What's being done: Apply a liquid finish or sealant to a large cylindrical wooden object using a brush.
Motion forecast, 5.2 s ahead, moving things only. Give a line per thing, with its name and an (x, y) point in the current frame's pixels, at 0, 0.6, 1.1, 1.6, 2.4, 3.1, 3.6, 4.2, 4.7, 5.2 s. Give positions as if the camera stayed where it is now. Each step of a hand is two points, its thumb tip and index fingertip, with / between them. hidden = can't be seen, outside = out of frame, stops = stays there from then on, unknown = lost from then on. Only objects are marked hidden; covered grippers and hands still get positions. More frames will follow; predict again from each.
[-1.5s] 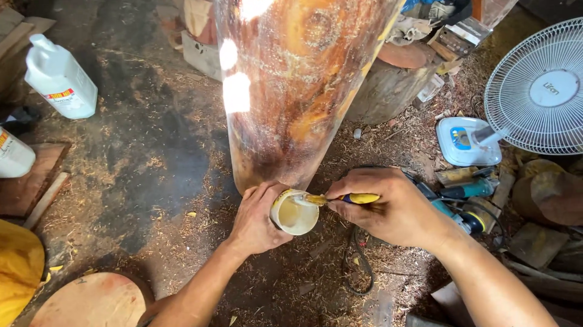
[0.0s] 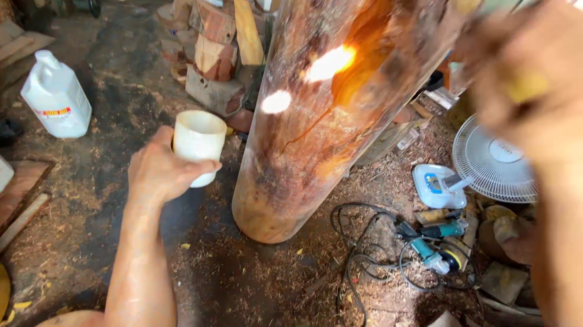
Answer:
white plastic cup: (199, 147) (189, 144) (181, 137) (165, 143) (176, 148) (171, 156) (192, 152) (199, 151) (204, 150) (210, 146)
yellow-handled paintbrush: hidden (348, 164) (297, 168) (358, 154) (467, 168) (406, 118) (340, 212) (356, 124) (533, 54) (582, 67)
left hand: (215, 168)/(181, 144) (206, 165)/(174, 139) (196, 159)/(163, 131) (184, 164)/(150, 137) (193, 169)/(164, 142) (189, 174)/(158, 149) (212, 171)/(179, 140) (222, 172)/(187, 142) (223, 170)/(188, 145) (229, 167)/(195, 139)

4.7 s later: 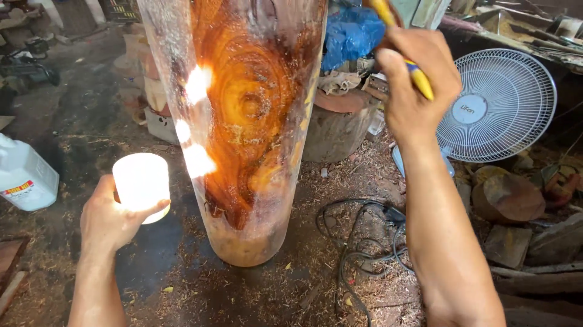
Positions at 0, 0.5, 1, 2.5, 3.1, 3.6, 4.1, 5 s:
white plastic cup: (142, 186) (143, 181) (143, 178) (257, 256) (179, 221) (88, 221) (83, 223) (84, 215)
yellow-handled paintbrush: (394, 27) (417, 32) (402, 36) (266, 256) (258, 249) (252, 244) (263, 193) (274, 231)
left hand: (165, 201)/(126, 184) (166, 198)/(128, 177) (166, 196)/(129, 174) (256, 278)/(240, 244) (197, 250)/(164, 219) (123, 237)/(68, 213) (118, 241)/(56, 221) (118, 237)/(69, 212)
right hand: (384, 51)/(387, 45) (374, 43)/(376, 38) (364, 29)/(363, 34) (264, 263)/(267, 258) (324, 135)/(322, 139) (264, 254)/(257, 247) (281, 205)/(279, 202) (280, 248)/(281, 249)

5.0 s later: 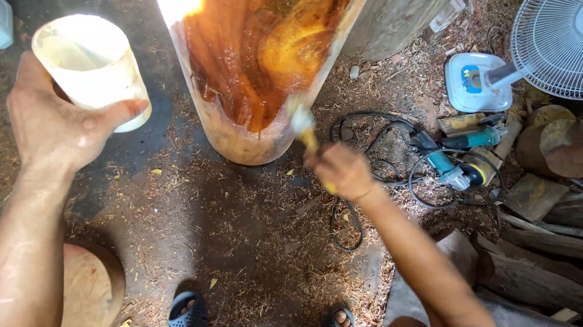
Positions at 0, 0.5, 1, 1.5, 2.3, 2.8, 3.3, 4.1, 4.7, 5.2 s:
white plastic cup: (91, 71) (82, 67) (124, 78) (132, 43) outside (108, 19) outside outside outside (1, 198)
yellow-handled paintbrush: (311, 141) (359, 87) (381, 85) (403, 25) outside outside (363, 0) outside (310, 91) (278, 156)
left hand: (134, 108)/(72, 63) (131, 107)/(73, 61) (157, 108)/(101, 62) (166, 76)/(100, 25) (352, 53)/outside (180, 84)/outside (7, 173)/(8, 159) (60, 167)/(4, 135) (39, 223)/(23, 207) unknown
right hand: (313, 160)/(315, 162) (344, 127)/(347, 124) (380, 99)/(379, 102) (396, 49)/(400, 38) outside outside (372, 4)/(373, 19) outside (312, 93)/(310, 101) (277, 155)/(278, 156)

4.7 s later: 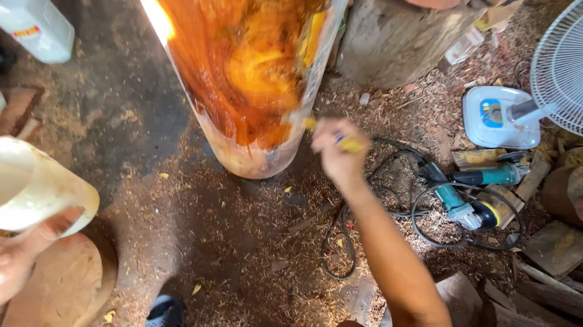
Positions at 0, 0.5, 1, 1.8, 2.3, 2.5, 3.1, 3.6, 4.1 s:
white plastic cup: (41, 188) (51, 196) (64, 206) (276, 198) (259, 181) (215, 206) (181, 233) (175, 233) (169, 233)
yellow-handled paintbrush: (321, 128) (290, 182) (295, 166) (290, 204) (357, 122) (355, 138) (318, 155) (298, 167) (294, 158)
right hand: (323, 130)/(320, 137) (289, 181)/(290, 182) (294, 174)/(294, 180) (277, 203)/(283, 206) (367, 117)/(367, 122) (370, 153)/(366, 154) (332, 167)/(329, 161) (295, 176)/(293, 174) (291, 168)/(290, 170)

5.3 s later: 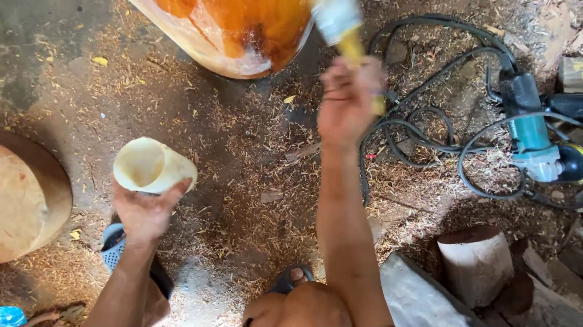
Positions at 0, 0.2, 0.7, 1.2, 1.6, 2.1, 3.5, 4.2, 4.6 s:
white plastic cup: (153, 167) (153, 169) (149, 170) (151, 172) (144, 170) (224, 160) (206, 139) (201, 152) (196, 144)
yellow-handled paintbrush: (352, 50) (317, 97) (318, 70) (270, 107) (278, 113) (294, 175) (297, 107) (288, 116) (335, 99)
left hand: (183, 183)/(143, 156) (184, 184)/(142, 156) (181, 185)/(138, 157) (181, 185)/(139, 157) (176, 182)/(134, 155) (234, 175)/(203, 148) (229, 160)/(191, 145) (225, 171)/(186, 159) (209, 166)/(172, 142)
right hand: (363, 71)/(361, 63) (323, 99)/(322, 94) (332, 81)/(330, 75) (276, 135)/(269, 129) (280, 123)/(280, 117) (303, 183)/(303, 177) (297, 135)/(298, 127) (298, 135)/(288, 128) (330, 139)/(333, 132)

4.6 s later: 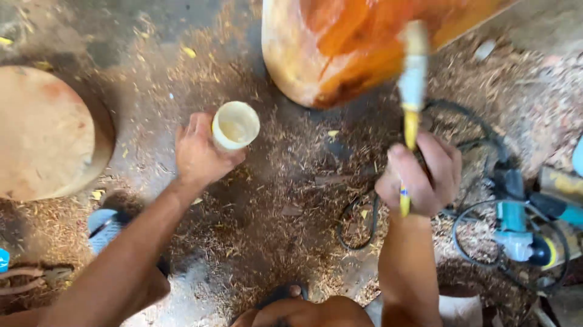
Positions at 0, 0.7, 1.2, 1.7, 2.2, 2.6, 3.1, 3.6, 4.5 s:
white plastic cup: (235, 125) (239, 105) (281, 87) (250, 24) (236, 2) (223, 6) (223, 4) stops
yellow-handled paintbrush: (411, 123) (306, 136) (294, 112) (273, 153) (320, 138) (409, 187) (285, 132) (303, 131) (295, 127)
left hand: (238, 149)/(214, 116) (222, 130)/(224, 81) (260, 125)/(266, 66) (239, 67)/(227, 3) (230, 39)/outside (218, 34)/outside (219, 26)/outside (218, 27)/outside (218, 18)/outside
right hand: (395, 153)/(399, 148) (315, 147)/(319, 132) (290, 131)/(283, 118) (270, 196)/(265, 165) (306, 160)/(296, 172) (391, 218)/(384, 213) (286, 146)/(281, 140) (297, 132)/(293, 134) (294, 141)/(287, 134)

